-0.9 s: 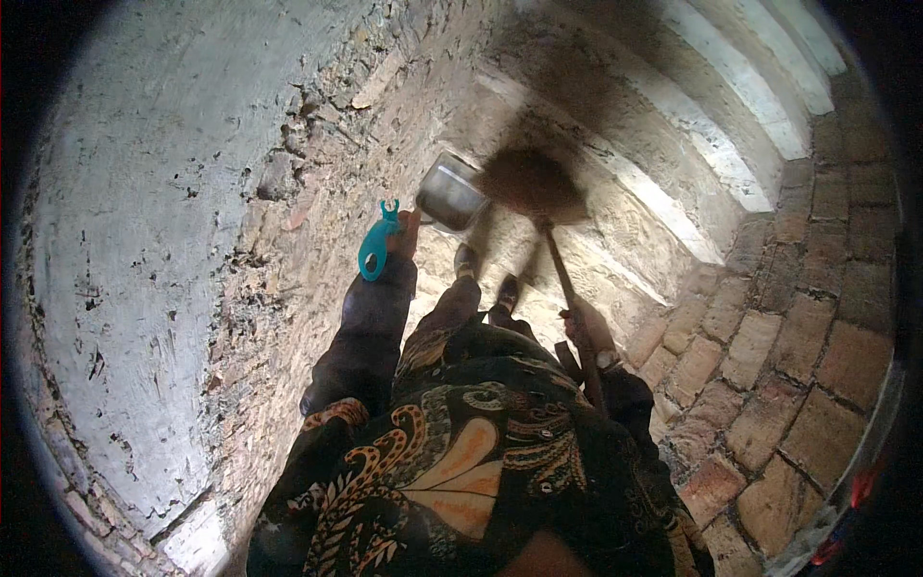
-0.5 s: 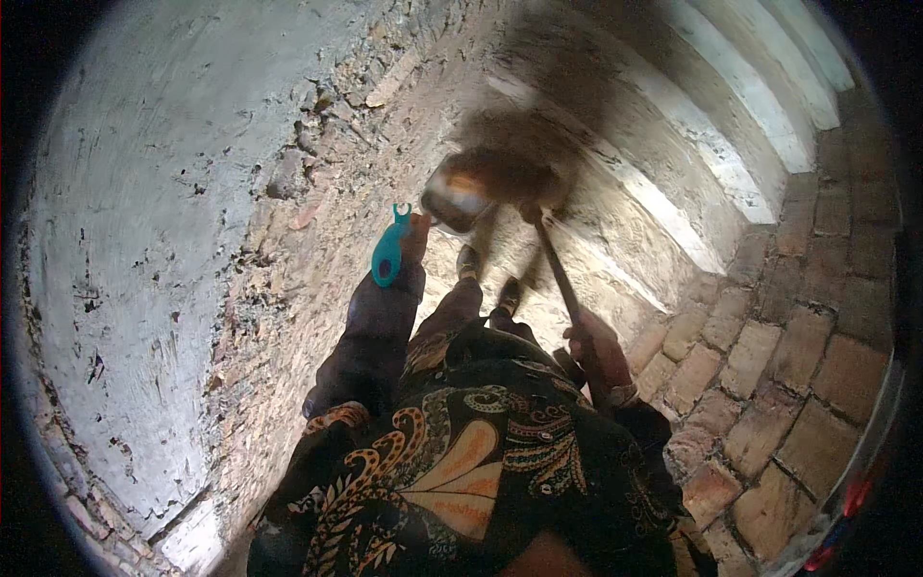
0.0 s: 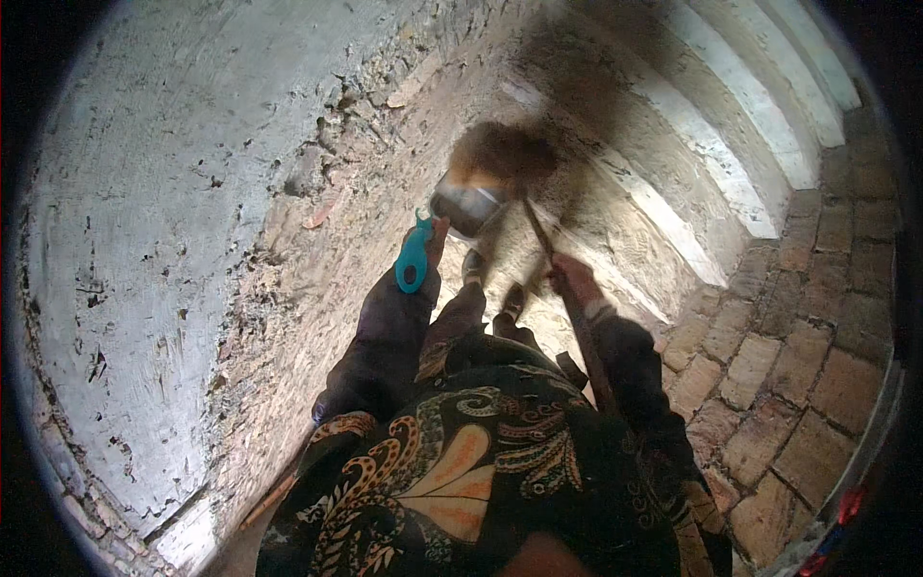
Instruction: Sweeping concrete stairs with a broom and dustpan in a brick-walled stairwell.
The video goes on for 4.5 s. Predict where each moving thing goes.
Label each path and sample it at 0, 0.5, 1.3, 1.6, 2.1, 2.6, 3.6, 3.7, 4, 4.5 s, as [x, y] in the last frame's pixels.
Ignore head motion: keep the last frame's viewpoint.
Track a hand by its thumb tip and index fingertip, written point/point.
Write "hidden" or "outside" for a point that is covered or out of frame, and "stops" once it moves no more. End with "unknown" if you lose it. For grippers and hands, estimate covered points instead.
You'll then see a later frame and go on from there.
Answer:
long-handled broom with brown bristles: [518, 186] [542, 226] [540, 233] [543, 239] [639, 264] [636, 272] [636, 273] [637, 274] [637, 276] [642, 280]
metal dustpan with long handle and teal grip: [463, 211] [462, 209] [477, 208] [475, 209] [486, 211] [502, 237] [495, 225] [499, 225] [504, 226] [516, 232]
left hand: [465, 189]/[457, 202] [446, 222]/[438, 232] [446, 217]/[444, 230] [441, 217]/[437, 226] [446, 220]/[442, 232] [393, 302]/[401, 305] [431, 252]/[433, 261] [439, 245]/[440, 255] [448, 237]/[448, 247] [453, 218]/[451, 229]
right hand: [559, 255]/[553, 262] [583, 355]/[583, 337] [577, 323]/[566, 326] [584, 343]/[572, 340] [649, 351]/[640, 351] [646, 354]/[638, 356] [643, 356]/[633, 359] [641, 356]/[631, 360] [637, 357]/[625, 363] [629, 359]/[617, 358]

